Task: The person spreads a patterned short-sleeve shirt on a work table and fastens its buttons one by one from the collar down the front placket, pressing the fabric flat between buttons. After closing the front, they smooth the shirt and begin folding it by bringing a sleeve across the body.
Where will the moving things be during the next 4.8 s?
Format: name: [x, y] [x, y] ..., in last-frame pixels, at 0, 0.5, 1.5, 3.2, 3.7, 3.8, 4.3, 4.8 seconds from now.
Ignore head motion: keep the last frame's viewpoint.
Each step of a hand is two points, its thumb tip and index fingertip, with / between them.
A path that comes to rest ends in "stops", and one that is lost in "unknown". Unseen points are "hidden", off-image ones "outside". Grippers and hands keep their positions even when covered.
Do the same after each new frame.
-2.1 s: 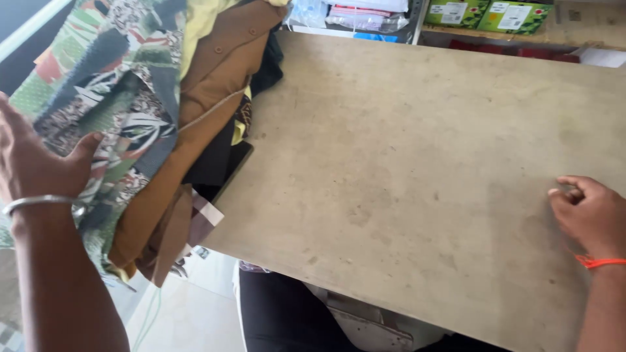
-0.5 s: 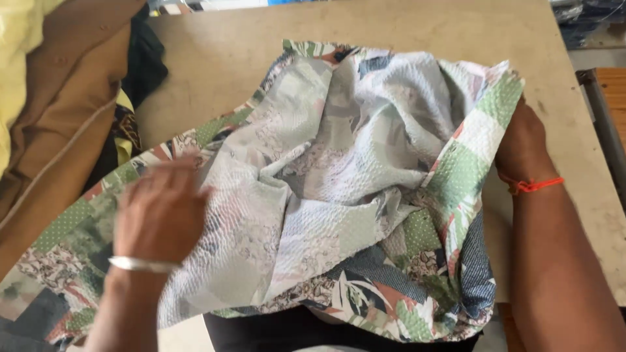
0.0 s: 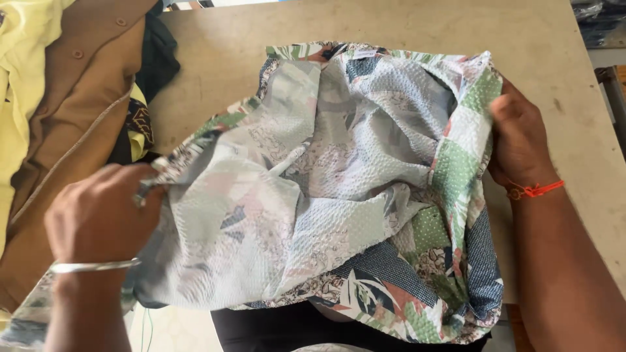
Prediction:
green patchwork-patterned shirt: [323, 191] [333, 192] [338, 247] [355, 184] [368, 194] [370, 192] [369, 184] [349, 192]
left hand: [158, 191]/[149, 178] [103, 249]/[100, 218] [274, 157]/[272, 133] [265, 90]/[257, 49] [296, 156]/[316, 139] [304, 151]/[313, 143] [369, 93]/[368, 62] [339, 140]/[334, 103]
right hand: [499, 93]/[465, 72] [493, 90]/[511, 54] [423, 160]/[412, 123] unknown

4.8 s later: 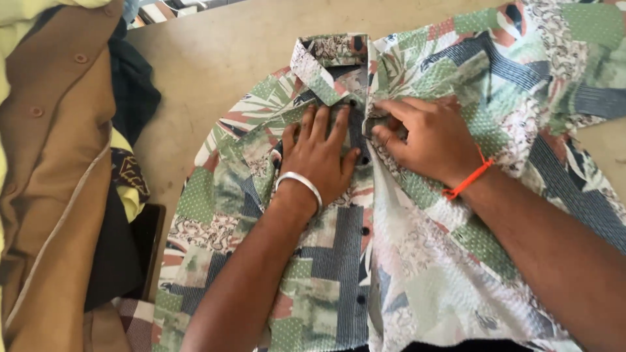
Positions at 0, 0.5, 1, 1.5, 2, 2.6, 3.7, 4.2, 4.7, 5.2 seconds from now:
green patchwork-patterned shirt: [381, 210] [380, 202] [383, 196] [378, 204] [385, 210] [380, 209] [377, 200] [378, 207] [379, 211] [373, 213]
left hand: [356, 148]/[342, 105] [356, 151]/[340, 102] [346, 109]/[344, 106] [357, 111]/[351, 83] [373, 112]/[357, 107] [366, 114]/[356, 108] [355, 95]/[349, 94] [354, 96]/[351, 93] [358, 100]/[355, 97] [344, 91]/[341, 88]
right hand: [379, 130]/[378, 105] [388, 107]/[397, 91] [382, 95]/[386, 93] [372, 107]/[384, 104] [396, 86]/[397, 97] [391, 106]/[388, 106] [413, 70]/[403, 78] [384, 121]/[381, 100] [378, 106]/[378, 98] [365, 98]/[368, 92]

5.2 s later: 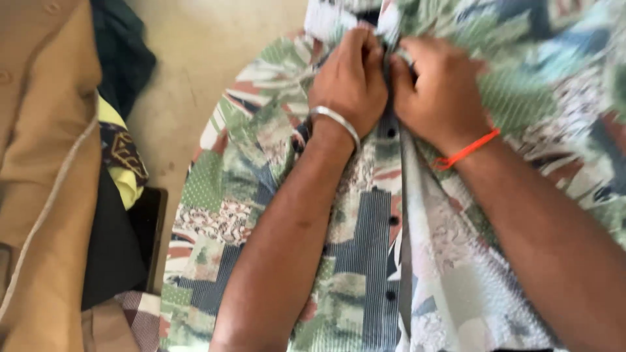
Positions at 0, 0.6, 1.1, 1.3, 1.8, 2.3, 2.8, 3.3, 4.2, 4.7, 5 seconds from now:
green patchwork-patterned shirt: [403, 196] [412, 184] [412, 195] stops
left hand: [373, 50]/[369, 46] [380, 51]/[375, 44] [383, 54]/[379, 48] [386, 53]/[382, 45] [388, 55]/[385, 40] [389, 51]/[383, 34] [399, 54]/[393, 46] [403, 64]/[401, 59] [410, 61]/[409, 47] [410, 74]/[414, 57] [408, 62]/[407, 49]
right hand: [398, 59]/[402, 51] [409, 35]/[417, 41] [414, 53]/[411, 50] [412, 49]/[411, 51] [424, 53]/[412, 51] [424, 56]/[410, 53] [412, 53]/[408, 51] [416, 54]/[411, 53] [422, 54]/[420, 55] [424, 56]/[421, 60] [422, 49]/[420, 56]

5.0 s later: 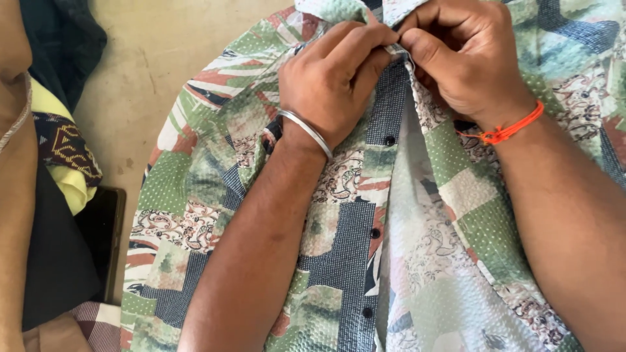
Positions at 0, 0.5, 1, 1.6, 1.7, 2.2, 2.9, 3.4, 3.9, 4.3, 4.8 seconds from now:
green patchwork-patterned shirt: [391, 203] [392, 202] [387, 202] [382, 199] [382, 193] [379, 196] [383, 191] [395, 210] [414, 213] [469, 301] outside
left hand: [392, 50]/[391, 35] [381, 44]/[376, 31] [371, 46]/[376, 28] [361, 43]/[379, 23] [363, 39]/[381, 20] [345, 48]/[375, 23] [353, 43]/[370, 33] [323, 30]/[319, 10] [321, 99]/[292, 78] [384, 238]/[365, 224] outside
right hand: [408, 36]/[406, 43] [391, 58]/[402, 42] [398, 46]/[405, 46] [403, 43]/[407, 46] [409, 44]/[409, 41] [400, 53]/[398, 48] [394, 48]/[398, 45] [427, 69]/[421, 69] [532, 69]/outside [571, 185]/[609, 171] unknown

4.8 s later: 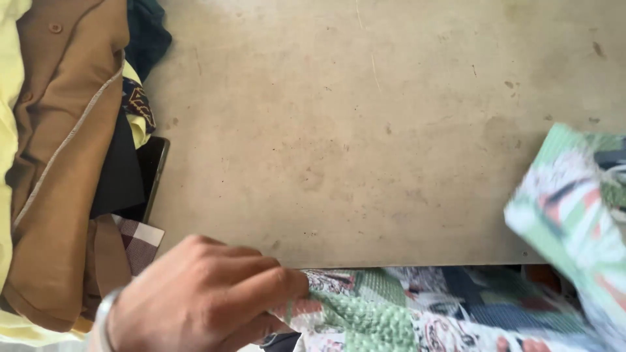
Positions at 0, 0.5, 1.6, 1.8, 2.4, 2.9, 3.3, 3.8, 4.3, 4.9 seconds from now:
green patchwork-patterned shirt: [460, 308] [394, 161] [364, 110] stops
left hand: [289, 303]/[293, 293] [315, 25]/outside [333, 40]/outside [363, 65]/[362, 45] [358, 60]/[360, 53] [360, 62]/[360, 56] [361, 61]/[356, 60] [360, 54]/[360, 52] stops

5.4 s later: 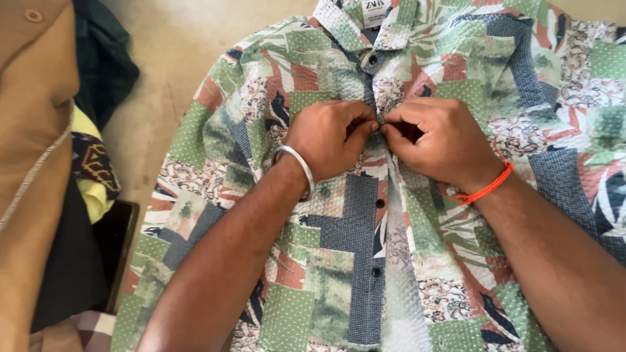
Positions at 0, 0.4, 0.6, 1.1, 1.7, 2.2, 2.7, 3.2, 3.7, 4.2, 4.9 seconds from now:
green patchwork-patterned shirt: [389, 198] [391, 198] [393, 199] [389, 198] [389, 191] [388, 191] [390, 194] [391, 195] [389, 198] [413, 218] [441, 325]
left hand: [372, 124]/[370, 122] [374, 124]/[369, 122] [373, 123]/[370, 122] [372, 121]/[369, 120] [367, 119]/[369, 116] [365, 121]/[365, 118] [367, 124]/[369, 112] [366, 119]/[373, 108] [320, 91]/[330, 69] [300, 110]/[264, 75] [315, 262]/[275, 211]
right hand: [385, 130]/[390, 123] [392, 130]/[389, 122] [397, 129]/[393, 121] [405, 129]/[391, 122] [381, 132]/[388, 120] [377, 134]/[381, 121] [385, 136]/[384, 123] [382, 142]/[388, 126] [462, 44]/outside [532, 70]/[597, 18] [538, 246]/[607, 179]

